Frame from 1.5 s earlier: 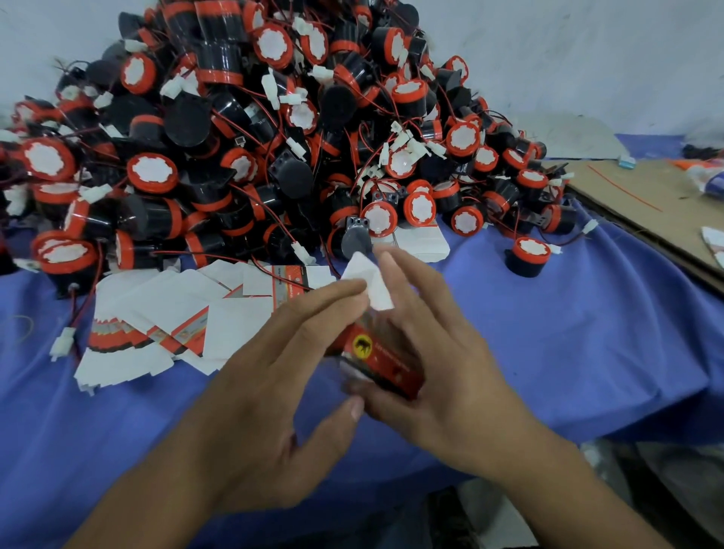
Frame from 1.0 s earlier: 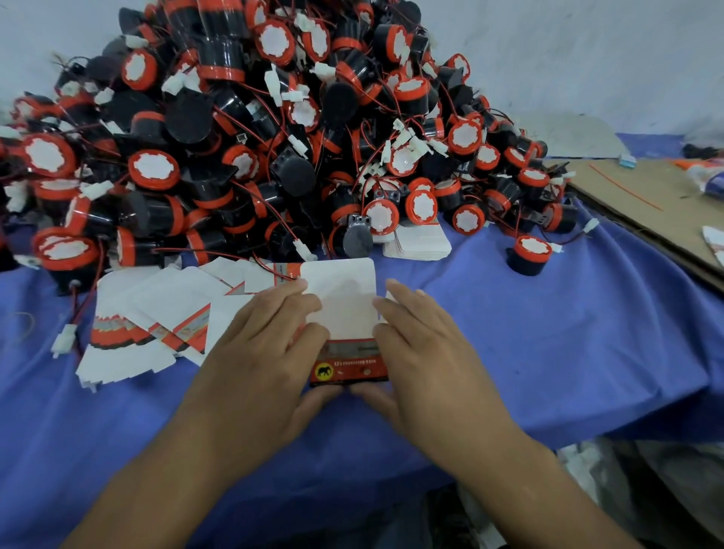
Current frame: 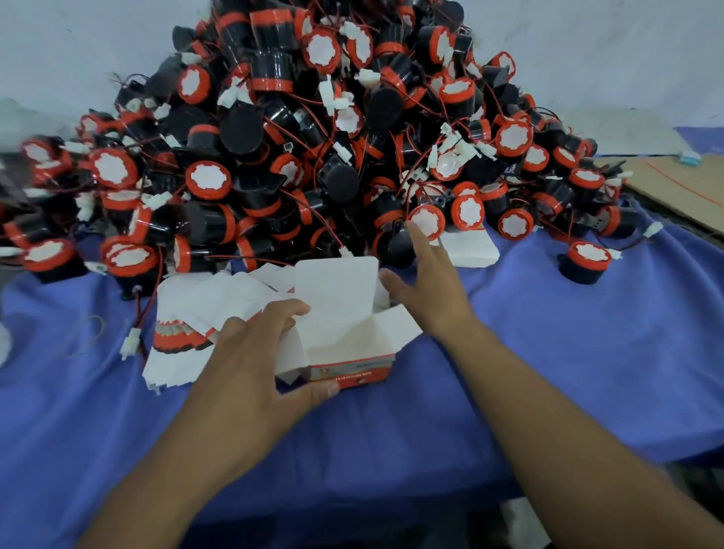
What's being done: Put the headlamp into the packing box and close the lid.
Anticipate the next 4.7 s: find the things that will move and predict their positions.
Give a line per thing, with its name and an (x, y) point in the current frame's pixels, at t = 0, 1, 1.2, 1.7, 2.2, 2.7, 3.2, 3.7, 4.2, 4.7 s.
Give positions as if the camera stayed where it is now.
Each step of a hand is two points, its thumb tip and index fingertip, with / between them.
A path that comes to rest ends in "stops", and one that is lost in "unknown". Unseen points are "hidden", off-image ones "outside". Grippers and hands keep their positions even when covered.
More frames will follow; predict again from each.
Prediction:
red and white packing box: (343, 337) (394, 368) (403, 379) (409, 373) (408, 369) (414, 361) (418, 363) (416, 364) (415, 365) (409, 365)
black and red headlamp: (395, 246) (416, 309) (391, 346) (395, 349) (411, 347) (404, 361) stops
left hand: (341, 393)/(317, 310) (393, 409)/(371, 323) (400, 409)/(389, 323) (406, 403)/(397, 309) (397, 400)/(395, 312) (394, 392)/(397, 339) (410, 376)/(394, 361) (412, 376)/(414, 340) stops
right hand: (383, 272)/(407, 223) (412, 345)/(426, 288) (407, 368)/(410, 329) (400, 364)/(395, 325) (410, 365)/(405, 330) (471, 303)/(457, 257) (469, 305)/(489, 262) (449, 320)/(461, 315) (439, 326)/(436, 339) (443, 335)/(449, 344)

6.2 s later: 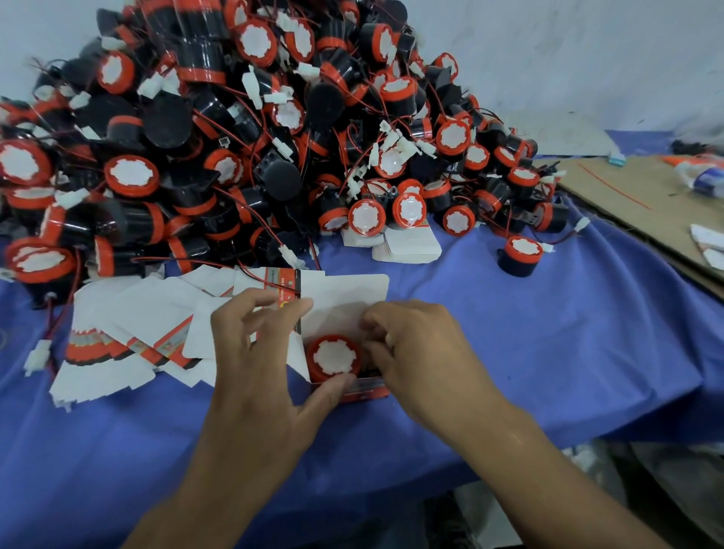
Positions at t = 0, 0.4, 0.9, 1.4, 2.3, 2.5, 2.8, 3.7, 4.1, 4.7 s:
red and white packing box: (345, 357) (347, 357) (346, 357) (343, 356) (340, 361) (334, 360) (339, 364) (331, 366) (328, 365) (322, 366)
left hand: (345, 380)/(308, 302) (351, 372)/(334, 329) (337, 358)/(335, 349) (329, 356)/(334, 361) (324, 355)/(324, 324) (343, 384)/(331, 324) (342, 384)/(327, 324) unknown
right hand: (374, 336)/(372, 340) (381, 341)/(372, 354) (384, 309)/(394, 313) (363, 340)/(366, 347) (345, 361)/(337, 341) (343, 361)/(332, 339) (338, 365)/(326, 334) (335, 370)/(320, 322) (340, 373)/(324, 316) (349, 366)/(332, 325)

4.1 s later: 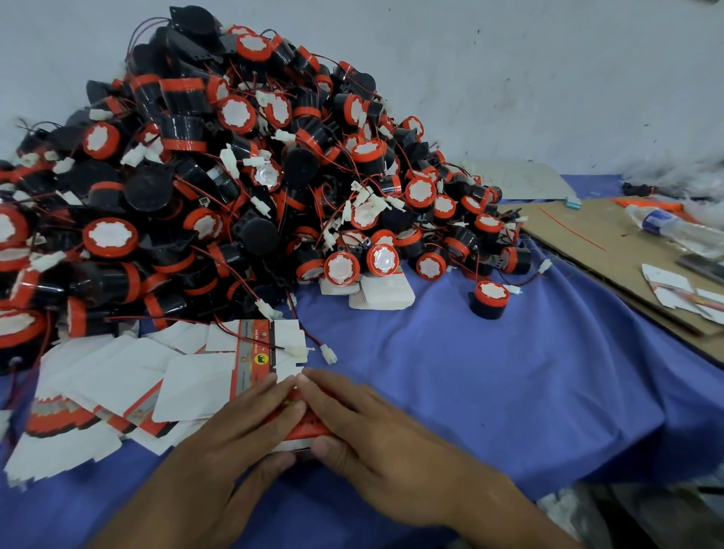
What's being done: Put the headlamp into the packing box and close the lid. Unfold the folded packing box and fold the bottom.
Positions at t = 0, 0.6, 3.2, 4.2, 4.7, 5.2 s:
red and white packing box: (234, 368) (234, 368) (234, 368) hidden hidden (307, 393)
right hand: (312, 433)/(297, 373) (323, 424)/(307, 381) (319, 441)/(306, 404) unknown

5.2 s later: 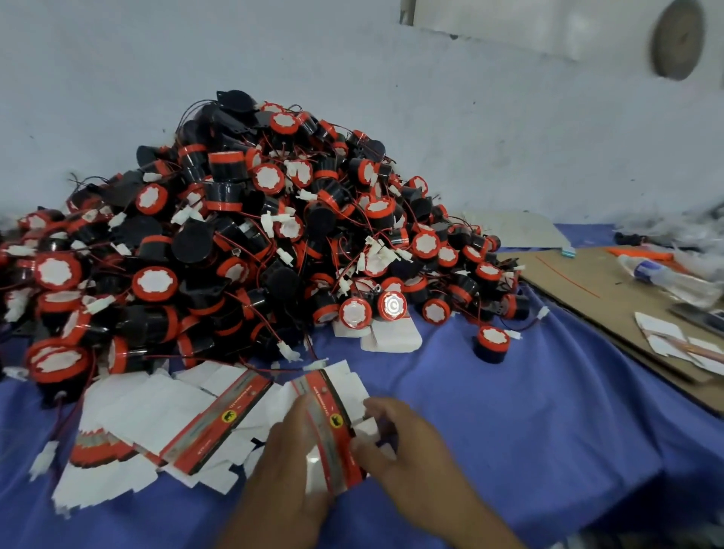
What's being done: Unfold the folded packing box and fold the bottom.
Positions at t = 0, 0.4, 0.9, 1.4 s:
red and white packing box: (326, 430) (323, 422) (304, 411) (340, 416)
left hand: (322, 463)/(291, 398) (336, 441)/(282, 369) (344, 437)/(286, 388) (372, 488)/(332, 402)
right hand: (355, 441)/(356, 418) (354, 440)/(368, 385) (345, 438)/(369, 416) (342, 426)/(326, 387)

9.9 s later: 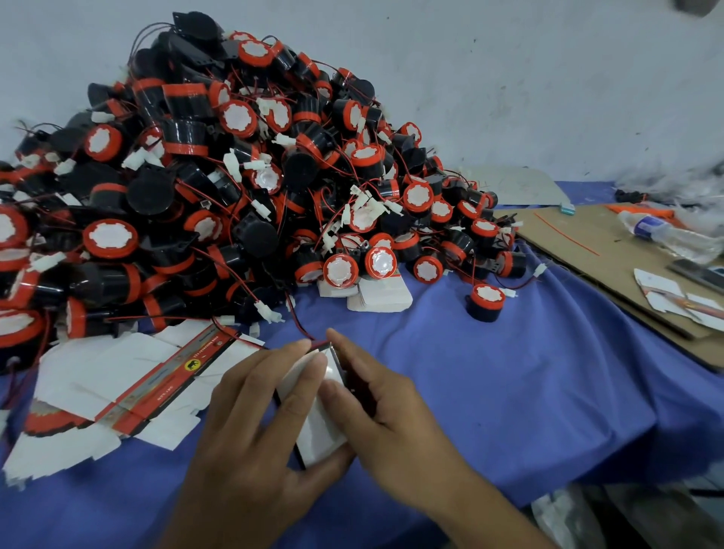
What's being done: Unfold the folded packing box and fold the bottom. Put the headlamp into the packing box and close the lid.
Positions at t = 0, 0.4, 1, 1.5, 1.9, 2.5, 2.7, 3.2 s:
black and red headlamp: (339, 271) (339, 271) (339, 271) (339, 271) (339, 271) (343, 265) (353, 252) (379, 291)

